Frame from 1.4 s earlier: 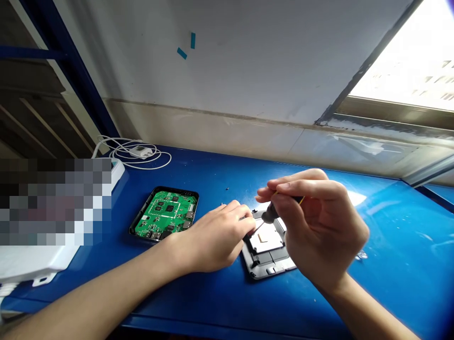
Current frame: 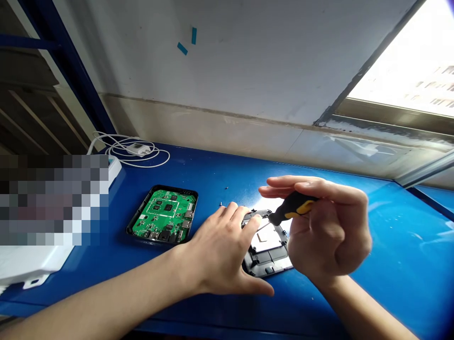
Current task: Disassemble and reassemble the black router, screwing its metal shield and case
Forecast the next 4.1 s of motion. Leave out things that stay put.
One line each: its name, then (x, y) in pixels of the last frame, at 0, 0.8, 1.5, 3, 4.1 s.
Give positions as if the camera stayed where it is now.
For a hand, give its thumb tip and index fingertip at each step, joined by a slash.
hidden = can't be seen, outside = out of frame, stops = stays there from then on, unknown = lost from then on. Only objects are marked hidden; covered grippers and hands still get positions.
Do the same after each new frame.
black and yellow screwdriver: (282, 212) (284, 222) (297, 225) (301, 189) (302, 187)
black router case cover: (267, 250) (265, 254) (259, 258) (255, 259) (259, 260)
left hand: (276, 297)/(259, 226) (259, 287)/(252, 237) (261, 282)/(255, 237) (241, 280)/(247, 218) (254, 259)/(259, 214)
right hand: (312, 200)/(296, 186) (287, 221)/(297, 199) (280, 228)/(293, 210) (299, 172)/(304, 155) (287, 172)/(294, 157)

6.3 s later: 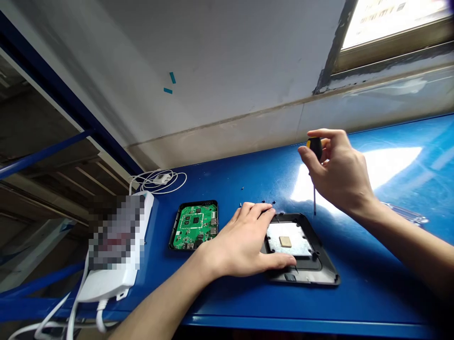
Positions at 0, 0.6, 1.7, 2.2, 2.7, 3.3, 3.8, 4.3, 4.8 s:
black and yellow screwdriver: (314, 162) (309, 192) (314, 186) stops
metal shield plate with thermal pad: (288, 240) (288, 240) (287, 241) (288, 228) (288, 225) (278, 215) (276, 207) (276, 211) (282, 227)
left hand: (302, 267)/(279, 211) (296, 271)/(278, 209) (283, 297)/(280, 221) (293, 295)/(277, 207) (279, 242)/(279, 210) (269, 222)/(270, 202) (267, 216)/(266, 193) (266, 218)/(262, 196) (280, 238)/(274, 214)
right hand: (299, 149)/(306, 136) (293, 174)/(296, 169) (287, 264)/(288, 230) (285, 248)/(284, 216) (285, 244)/(284, 210) (288, 229)/(281, 197) (288, 222)/(283, 189) (288, 229)/(283, 195) (282, 245)/(275, 209)

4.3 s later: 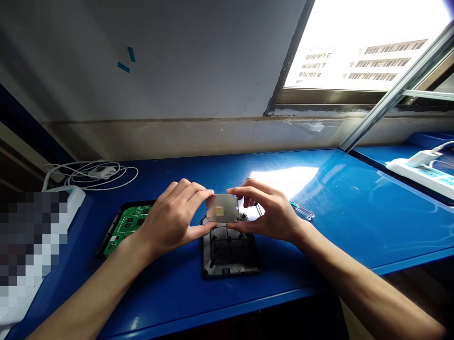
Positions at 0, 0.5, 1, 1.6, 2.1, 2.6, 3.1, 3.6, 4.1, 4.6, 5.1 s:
metal shield plate with thermal pad: (222, 209) (225, 223) (225, 225) (222, 220) (223, 216) (223, 207) (222, 206) (222, 210) (226, 218) (225, 220) (220, 213)
left hand: (213, 215)/(212, 195) (223, 233)/(221, 211) (225, 234)/(223, 211) (229, 229)/(227, 200) (228, 228)/(224, 197) (217, 220)/(217, 192) (215, 217)/(215, 192) (216, 222)/(217, 197) (226, 233)/(223, 204) (234, 238)/(229, 200) (218, 224)/(217, 200)
right hand: (229, 225)/(228, 194) (222, 239)/(220, 207) (222, 245)/(219, 205) (223, 235)/(217, 197) (225, 230)/(221, 199) (229, 222)/(230, 191) (229, 222)/(230, 190) (227, 229)/(228, 195) (221, 244)/(218, 201) (220, 242)/(221, 202) (226, 228)/(226, 200)

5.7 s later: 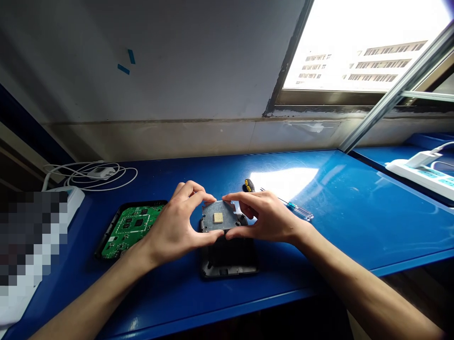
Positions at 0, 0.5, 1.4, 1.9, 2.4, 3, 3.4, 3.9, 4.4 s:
black and yellow screwdriver: (249, 187) (249, 187) (254, 193) (252, 192) (257, 180) (266, 173) (254, 176) (252, 178) (268, 180)
metal shield plate with thermal pad: (219, 216) (226, 236) (227, 238) (229, 239) (228, 239) (228, 240) (228, 241) (228, 241) (225, 236)
left hand: (219, 229)/(216, 205) (226, 249)/(222, 226) (231, 255)/(223, 233) stops
right hand: (227, 235)/(224, 201) (237, 188)/(237, 189) (242, 185)/(247, 186) (245, 189)/(249, 182) (252, 179)/(256, 158) (265, 172)/(275, 150) (255, 176)/(263, 158) (256, 176)/(264, 159) (272, 169)/(280, 152)

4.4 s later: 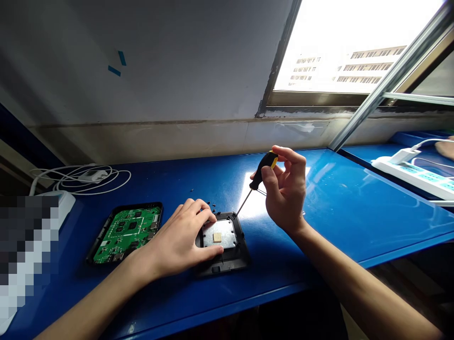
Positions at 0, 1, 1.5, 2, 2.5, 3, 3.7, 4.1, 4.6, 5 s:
black and yellow screwdriver: (258, 178) (252, 183) stops
right hand: (263, 168)/(270, 151) (257, 174)/(265, 157) (256, 174)/(263, 157) (254, 176)/(261, 157) stops

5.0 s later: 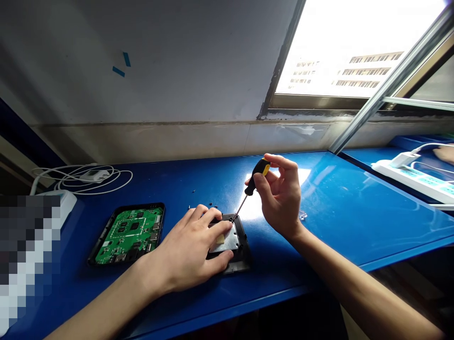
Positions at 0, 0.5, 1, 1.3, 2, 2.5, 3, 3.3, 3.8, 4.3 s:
black and yellow screwdriver: (253, 184) (252, 184) (250, 188) (250, 188) (252, 190) (253, 191) (253, 190) (252, 191) (256, 194) (256, 194)
right hand: (255, 176)/(264, 159) (254, 176)/(264, 159) (254, 183)/(263, 161) (256, 186)/(262, 162) (249, 188)/(259, 163) (247, 190)/(258, 166) (248, 189)/(257, 164) (262, 185)/(257, 163) (257, 189)/(257, 169) (247, 190)/(257, 169)

